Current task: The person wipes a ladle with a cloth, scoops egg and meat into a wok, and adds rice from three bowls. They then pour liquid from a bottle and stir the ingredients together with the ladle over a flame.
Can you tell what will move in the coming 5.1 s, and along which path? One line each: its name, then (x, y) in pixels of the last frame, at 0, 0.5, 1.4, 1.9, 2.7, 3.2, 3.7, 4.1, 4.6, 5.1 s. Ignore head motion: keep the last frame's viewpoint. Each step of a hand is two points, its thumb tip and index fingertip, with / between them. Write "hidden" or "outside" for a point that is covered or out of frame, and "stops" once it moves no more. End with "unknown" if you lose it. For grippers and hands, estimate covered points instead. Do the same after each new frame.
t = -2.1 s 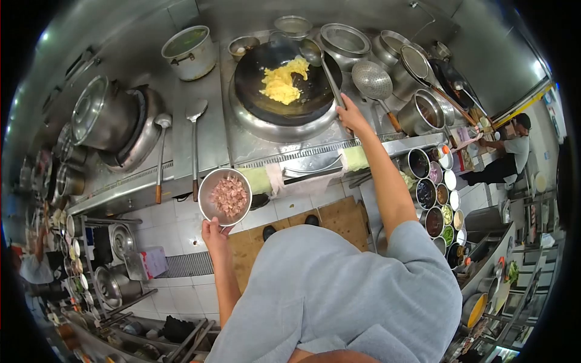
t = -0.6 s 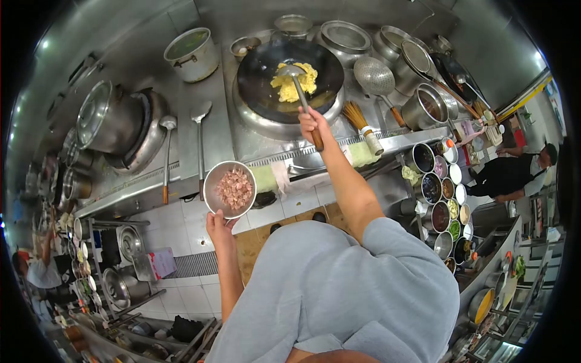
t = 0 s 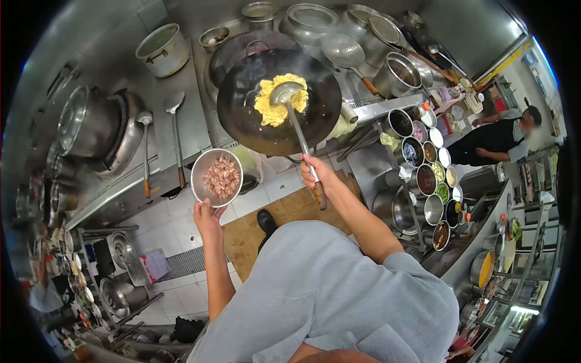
long steel ladle with wooden grip: (297, 129) (332, 113) (332, 140) (320, 139) (327, 140) stops
small steel meat bowl: (217, 178) (247, 211) (249, 114) (249, 88) (431, 188) (472, 271) (495, 284) (497, 293) stops
large steel rice bowl: hidden hidden (443, 300) (443, 300) (443, 300) (443, 300) (443, 300) (443, 300) (442, 300) (456, 267)
left hand: (207, 199)/(209, 201) (237, 236)/(237, 235) (233, 122)/(230, 120) (246, 96)/(247, 92) (416, 186)/(412, 184) (472, 270)/(469, 268) (498, 283)/(495, 281) (476, 280)/(472, 278) (446, 287)/(443, 286) (449, 254)/(446, 254)
right hand: (307, 153)/(303, 161) (354, 156)/(351, 148) (355, 191)/(356, 167) (335, 189)/(340, 166) (411, 252)/(422, 242) (400, 337)/(407, 337) (395, 340)/(399, 342) (397, 342)/(400, 344) (418, 341)/(416, 339) (415, 334)/(415, 332)

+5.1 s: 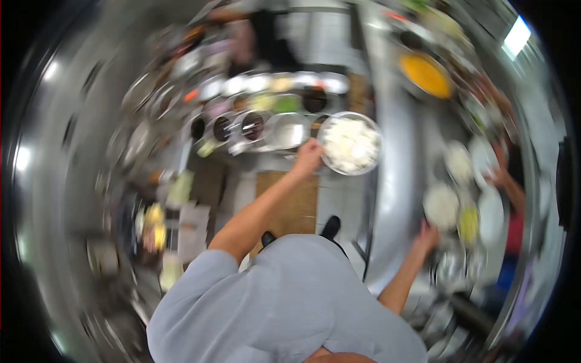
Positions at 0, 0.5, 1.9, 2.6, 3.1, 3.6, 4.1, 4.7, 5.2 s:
large steel rice bowl: (350, 143) (131, 228) (135, 275) (114, 250) (174, 198) (405, 172) (426, 146) stops
large steel rice bowl: (441, 207) (268, 180) (135, 178) (185, 171) (197, 180) (404, 178) (427, 150) stops
small steel rice bowl: (458, 163) (458, 163) (458, 163) (458, 163) (458, 163) (458, 163) (458, 163) (462, 164) (402, 101)
left hand: (323, 149)/(320, 152) (133, 247)/(136, 250) (142, 292)/(145, 293) (120, 260)/(119, 259) (154, 220)/(154, 224) (236, 194)/(236, 192) (299, 194)/(297, 192) (282, 204)/(280, 203) (202, 235)/(212, 234)
right hand: (433, 222)/(434, 218) (290, 197)/(292, 184) (143, 177)/(142, 173) (195, 177)/(195, 174) (207, 189)/(211, 190) (417, 196)/(420, 195) (460, 182)/(455, 184) (469, 173)/(467, 173) (415, 133)/(417, 127)

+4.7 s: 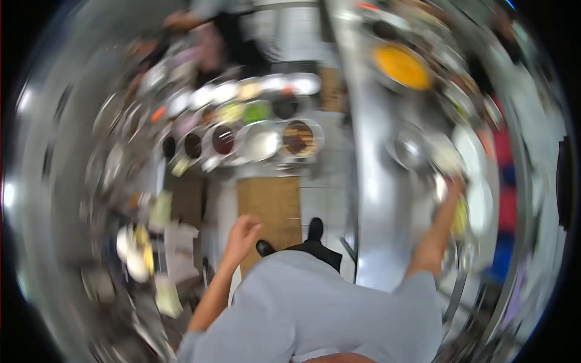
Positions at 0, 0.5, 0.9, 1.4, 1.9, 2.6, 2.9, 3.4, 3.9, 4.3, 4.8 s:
long steel ladle with wooden grip: (151, 246) (151, 246) (130, 256) (135, 300) (156, 249) (151, 240) stops
small steel rice bowl: (446, 156) (381, 98) (144, 182) (123, 240) (143, 197) (413, 156) (409, 138) stops
rolled white towel: (532, 273) (532, 273) (532, 273) (532, 273) (532, 273) (532, 273) (532, 273) (536, 267) hidden (528, 285) hidden
purple cloth: (518, 294) (518, 294) (518, 294) (518, 294) (518, 294) (518, 294) (518, 294) (518, 294) (521, 301) (532, 280) (367, 182)
left hand: (259, 227)/(257, 225) (187, 260)/(197, 257) (129, 280)/(130, 278) (140, 325)/(137, 320) (145, 259)/(147, 257) (209, 242)/(213, 234) (254, 228)/(256, 221) (468, 244)/(477, 239) (522, 277)/(526, 276) (544, 260)/(545, 247) (366, 154)/(364, 142)
right hand: (454, 166)/(452, 164) (394, 135)/(396, 128) (145, 195)/(145, 191) (120, 238)/(118, 238) (140, 209)/(141, 206) (414, 184)/(415, 183) (469, 221)/(474, 219) unknown

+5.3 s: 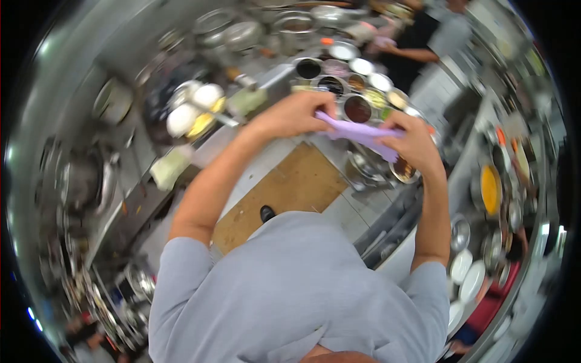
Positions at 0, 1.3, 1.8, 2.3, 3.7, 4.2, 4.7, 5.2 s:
long steel ladle with wooden grip: (209, 111) (209, 111) (214, 113) (219, 122) (196, 109) (156, 134) (148, 147) (168, 116)
purple cloth: (358, 134) (200, 128) (202, 129) (205, 132) stops
dark sauce bottle with orange cap: (423, 135) (423, 135) (423, 135) (423, 135) (438, 84) (217, 69) (204, 61) (220, 77)
left hand: (330, 134)/(331, 123) (197, 139)/(195, 133) (208, 129)/(201, 122) (216, 126)/(211, 128) (208, 109)/(215, 108) (151, 147)/(154, 140) (148, 171)/(151, 163) (173, 130)/(174, 125)
right hand: (378, 143)/(382, 133) (220, 125)/(217, 125) (230, 130)/(227, 117) (233, 126)/(237, 120) (430, 80)/(440, 74) (214, 84)/(205, 72) (194, 79)/(189, 69) (212, 89)/(215, 73)

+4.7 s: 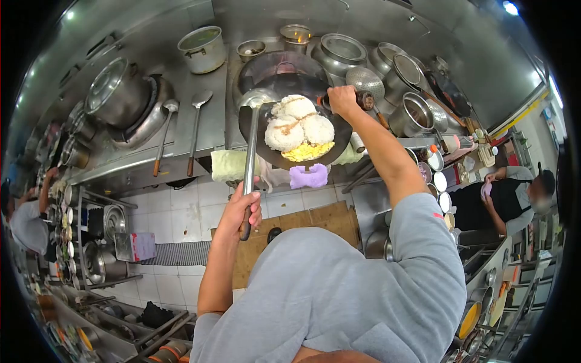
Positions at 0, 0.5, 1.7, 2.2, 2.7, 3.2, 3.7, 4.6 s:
long steel ladle with wooden grip: (251, 150) (296, 133) (340, 156) (328, 133) (310, 88) (315, 88) (272, 123) (283, 173)
black wok: (295, 124) (295, 124) (295, 124) (297, 116) (290, 76) stops
purple cloth: (309, 176) (309, 176) (320, 175) (306, 167) (289, 103) stops
dark sauce bottle with orange cap: (350, 101) (355, 129) (447, 265) (450, 261) stops
pale pink cloth: hidden hidden (262, 173) (262, 173) (262, 173) (262, 173) (291, 189) (290, 183)
left hand: (258, 194)/(259, 180) (306, 165)/(303, 155) (330, 173)/(327, 170) (324, 161)/(317, 165) (302, 101)/(297, 104) (281, 187)/(276, 190) (300, 207)/(296, 207) (285, 163)/(288, 165)
right hand: (330, 110)/(331, 96) (344, 137)/(353, 122) (449, 265)/(454, 267) (344, 175)/(342, 177) (323, 120)/(325, 124) (324, 119)/(323, 120) (306, 169)/(309, 169) (322, 216)/(323, 211)

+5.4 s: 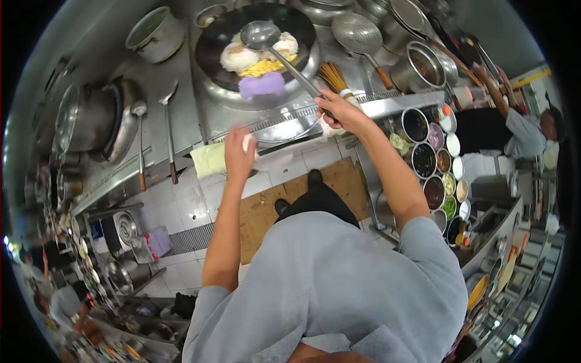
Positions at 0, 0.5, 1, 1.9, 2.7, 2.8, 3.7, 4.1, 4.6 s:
long steel ladle with wooden grip: (292, 70) (304, 74) stops
black wok: (256, 49) (273, 42) (267, 48) (258, 42) (256, 54) (253, 56) (247, 47) stops
purple cloth: (261, 86) (270, 85) (251, 96) (252, 91) (240, 106) (238, 112) (232, 97) stops
pale pink cloth: (256, 152) (293, 144) stops
left hand: (254, 140)/(249, 130) (276, 77)/(267, 78) (264, 98)/(254, 96) (264, 92)/(259, 89) (253, 108)/(247, 106) (250, 112)/(243, 111) (246, 97)/(235, 97) (247, 95)/(235, 95) (245, 99)/(235, 98)
right hand: (319, 99)/(317, 92) (305, 158)/(303, 161) (283, 152)/(282, 151) (314, 115)/(292, 121) (277, 158)/(278, 154) (277, 159)/(278, 155) (281, 156)/(282, 154) stops

